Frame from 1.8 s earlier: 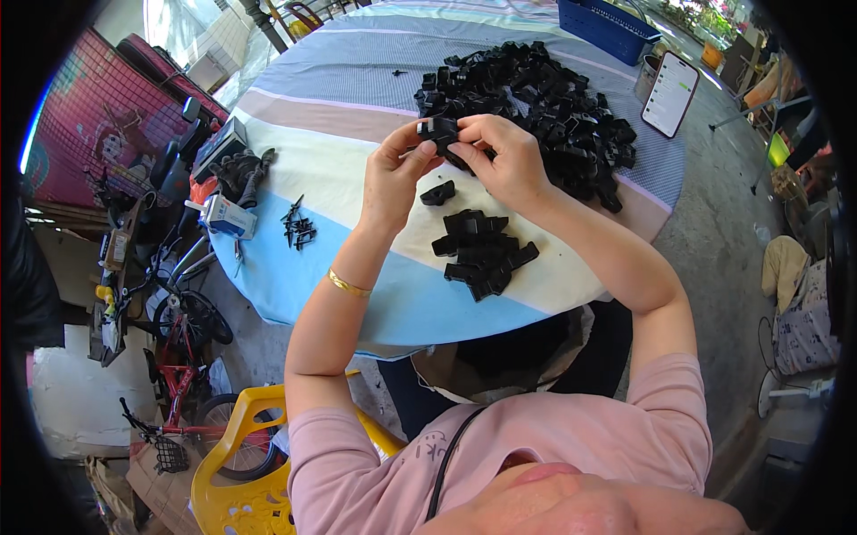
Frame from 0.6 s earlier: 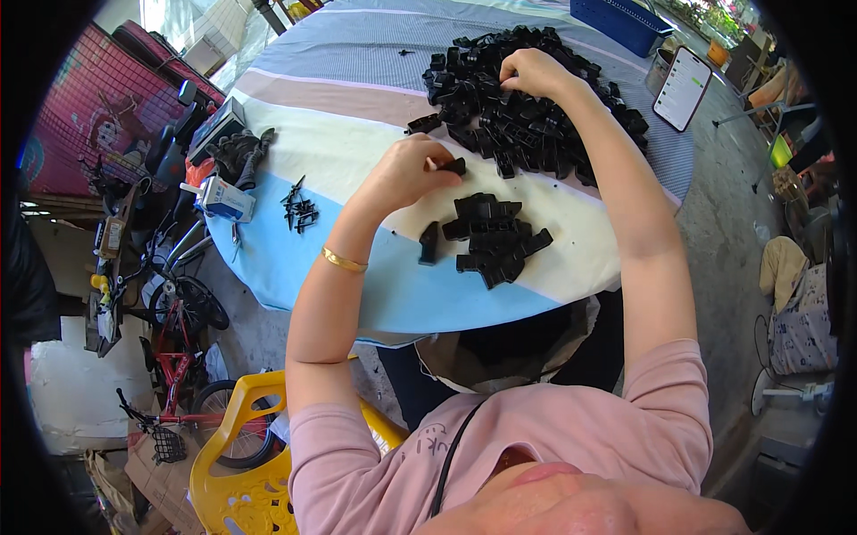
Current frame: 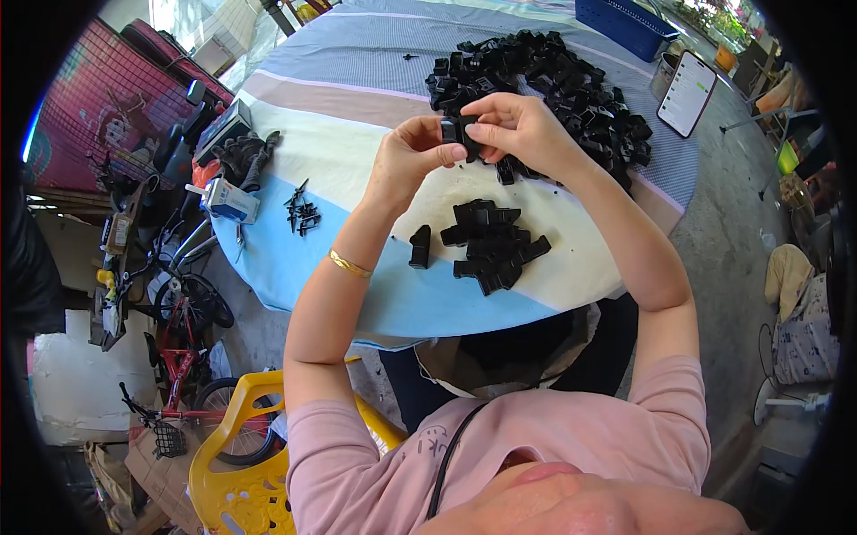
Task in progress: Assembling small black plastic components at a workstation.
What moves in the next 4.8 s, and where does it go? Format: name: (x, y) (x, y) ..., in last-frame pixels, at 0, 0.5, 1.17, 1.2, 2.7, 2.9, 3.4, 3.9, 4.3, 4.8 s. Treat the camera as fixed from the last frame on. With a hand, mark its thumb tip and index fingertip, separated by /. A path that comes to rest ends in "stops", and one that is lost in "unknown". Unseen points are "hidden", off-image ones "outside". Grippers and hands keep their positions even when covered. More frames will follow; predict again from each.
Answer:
black plastic clip: hidden hidden hidden hidden (467, 113) (458, 115) (471, 171) (504, 190) stops
black plastic clip: hidden hidden hidden hidden hidden hidden hidden (466, 147) (446, 120) (459, 108)
left hand: (460, 151)/(451, 126) (474, 155)/(457, 124) (455, 147)/(451, 143) (451, 137)/(448, 134) (464, 123)/(460, 101) (471, 121)/(468, 111) (483, 176)/(488, 156) (460, 158)/(470, 138) (438, 107)/(446, 107) (457, 119)/(457, 104)
right hand: (469, 131)/(462, 115) (460, 131)/(469, 111) (509, 171)/(504, 152) (511, 166)/(505, 149) (480, 131)/(482, 105) (470, 137)/(476, 121) (551, 57)/(549, 50) (556, 81)/(555, 75) (517, 61)/(519, 63) (470, 123)/(481, 111)

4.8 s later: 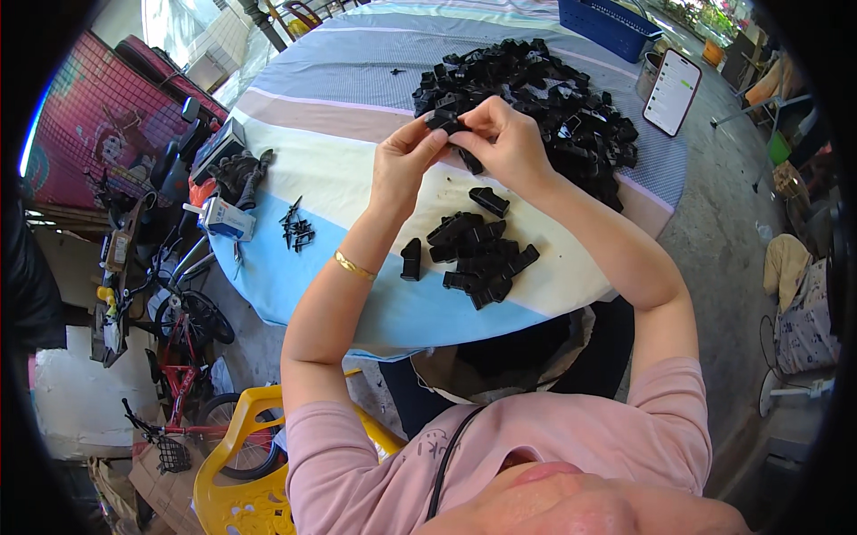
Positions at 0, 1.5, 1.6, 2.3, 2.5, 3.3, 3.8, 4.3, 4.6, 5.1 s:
black plastic clip: hidden (450, 128) (449, 128) (447, 125) (444, 117) (433, 141) (453, 205) stops
black plastic clip: hidden hidden hidden hidden hidden hidden (444, 142) (435, 123) (425, 122) (431, 115)
black plastic cover: hidden hidden hidden hidden hidden hidden hidden (454, 105) (441, 115) (436, 112)
left hand: (442, 132)/(442, 118) (443, 137)/(442, 127) (442, 136)/(444, 126) (441, 135)/(443, 124) (435, 132)/(436, 120) (432, 143)/(435, 139) (444, 157)/(441, 130) (449, 142)/(424, 102) (429, 138)/(415, 99) (433, 135)/(419, 104)
right hand: (455, 136)/(465, 124) (479, 99)/(468, 90) (472, 113)/(460, 102) (459, 136)/(451, 102) (460, 135)/(448, 98) (466, 101)/(461, 82) (539, 84)/(533, 70) (455, 110)/(445, 90) (441, 126)/(438, 105) (452, 123)/(445, 101)

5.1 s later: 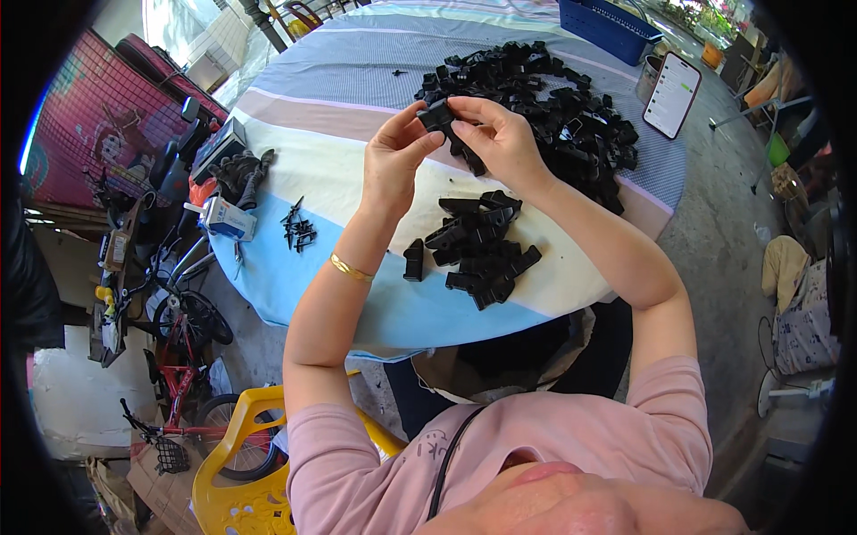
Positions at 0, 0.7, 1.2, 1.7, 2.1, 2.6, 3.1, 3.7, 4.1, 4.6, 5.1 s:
black plastic clip: (437, 116) (451, 120) (432, 159) (457, 193) (457, 193) (457, 193) hidden hidden hidden hidden hidden
black plastic clip: (474, 162) (474, 162) (474, 162) (470, 160) (466, 165) (469, 164) (450, 130) (444, 143) (451, 139) (451, 143) (484, 200)
left hand: (437, 137)/(424, 105) (431, 129)/(427, 108) (435, 152)/(430, 136) (460, 168)/(465, 149) (465, 178)/(472, 154) (467, 174)/(464, 154) (449, 141)/(444, 127) (465, 155)/(444, 125) (463, 151)/(460, 145) (463, 149)/(454, 136) (490, 207)/(492, 180)
right hand: (456, 124)/(450, 103) (453, 136)/(446, 99) (598, 83)/(614, 63) (656, 132)/(672, 126) (674, 121)/(684, 114) (543, 137)/(552, 94) (527, 78)/(531, 74) (461, 140)/(465, 130) (469, 147)/(463, 120) (467, 156)/(463, 132) (585, 105)/(596, 102)

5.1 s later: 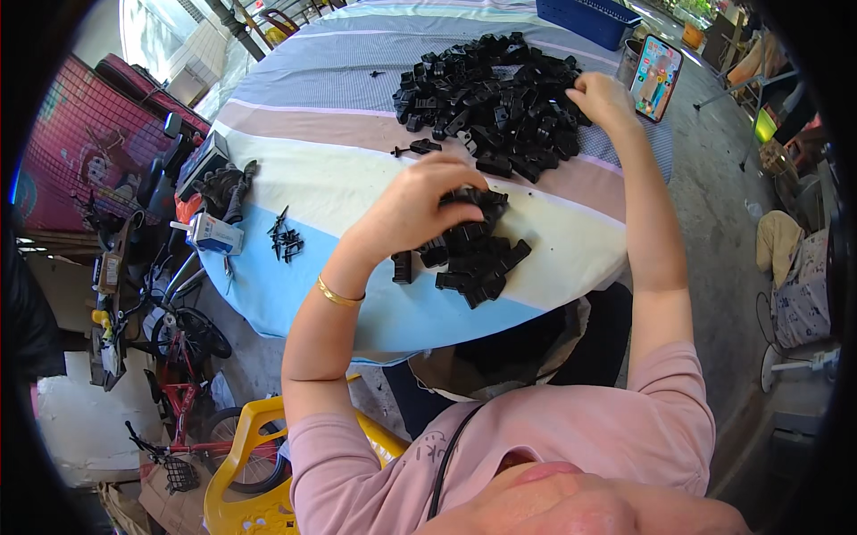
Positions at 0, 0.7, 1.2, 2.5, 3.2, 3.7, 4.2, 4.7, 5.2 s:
black plastic cover: hidden (480, 87) (433, 126) hidden hidden hidden hidden hidden hidden
black plastic clip: hidden hidden hidden (489, 166) (431, 125) (427, 137) (383, 248) (383, 248) hidden
black plastic clip: hidden hidden hidden hidden hidden hidden hidden (459, 150) (445, 127)
black plastic cover: hidden hidden hidden hidden hidden hidden hidden (522, 82) (455, 121)
left hand: (471, 204)/(471, 177) (437, 155)/(427, 141) (429, 145)/(415, 123) (489, 168)/(487, 155) (435, 137)/(424, 117) (434, 142)/(414, 113) (448, 206)/(455, 184) (458, 165)/(457, 146) (454, 144)/(443, 120)
right hand: (562, 93)/(573, 89) (496, 99)/(484, 71) (444, 141)/(432, 116) (569, 100)/(580, 97) (453, 136)/(451, 116) (443, 151)/(440, 118) (520, 94)/(519, 80) (501, 90)/(511, 77) (461, 131)/(447, 103)

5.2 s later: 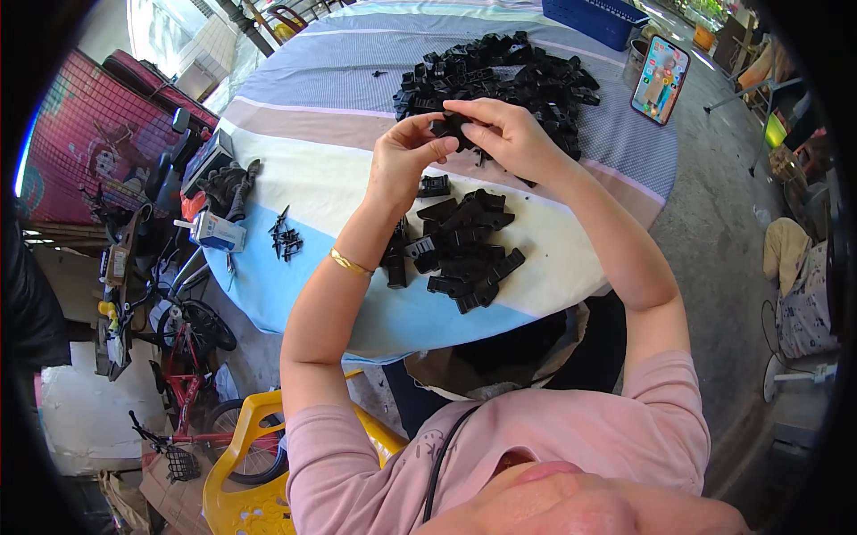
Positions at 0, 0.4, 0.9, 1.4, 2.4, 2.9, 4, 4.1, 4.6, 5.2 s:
black plastic clip: (446, 128) (440, 133) (437, 134) (443, 226) stops
black plastic cover: (457, 122) (448, 131) (444, 134) hidden hidden hidden hidden hidden hidden hidden
black plastic clip: hidden hidden hidden hidden (462, 118) (426, 140) hidden hidden hidden hidden
left hand: (455, 146)/(445, 121) (447, 139)/(436, 112) (443, 144)/(435, 114) (481, 181)/(490, 164) (452, 129)/(451, 112) (424, 125)/(419, 106) (444, 132)/(443, 113) (442, 134)/(439, 112) (443, 131)/(438, 103) (438, 130)/(429, 106)
right hand: (462, 132)/(449, 104) (452, 143)/(442, 102) (449, 156)/(443, 127) (575, 87)/(581, 87) (463, 138)/(459, 93) (484, 83)/(483, 63) (464, 127)/(461, 102) (462, 127)/(460, 102) (463, 123)/(462, 96) (458, 143)/(455, 120)

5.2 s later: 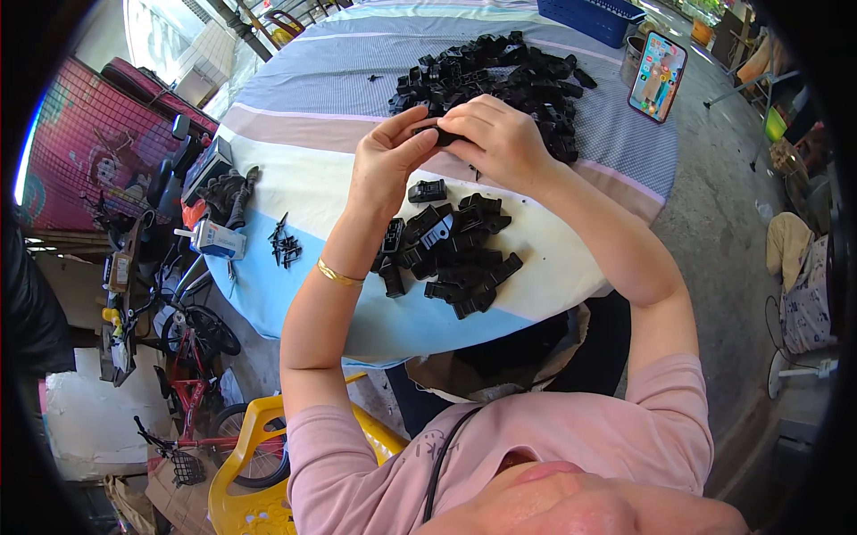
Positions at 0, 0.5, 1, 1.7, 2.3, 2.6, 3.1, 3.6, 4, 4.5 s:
black plastic clip: (446, 134) (441, 182) (449, 196) (449, 196) (449, 196) hidden hidden hidden hidden hidden
black plastic clip: hidden hidden (426, 105) (457, 127) (456, 124) (447, 168) (469, 191) stops
black plastic clip: hidden hidden hidden hidden hidden hidden (401, 100) (429, 100) (441, 111) (438, 111)
left hand: (431, 135)/(422, 110) (452, 195)/(470, 172) (422, 117)/(419, 99) (430, 111)/(449, 119) (456, 140)/(447, 122) (442, 183)/(453, 156) (408, 106)/(392, 95) (414, 109)/(424, 96) (442, 126)/(436, 111) (436, 130)/(438, 109)
right hand: (451, 147)/(447, 125) (546, 73)/(546, 59) (540, 95)/(541, 82) (463, 135)/(452, 111) (460, 136)/(449, 107) (466, 122)/(455, 105) (465, 145)/(447, 136) (459, 104)/(452, 91) (455, 110)/(454, 97) (450, 115)/(450, 100)

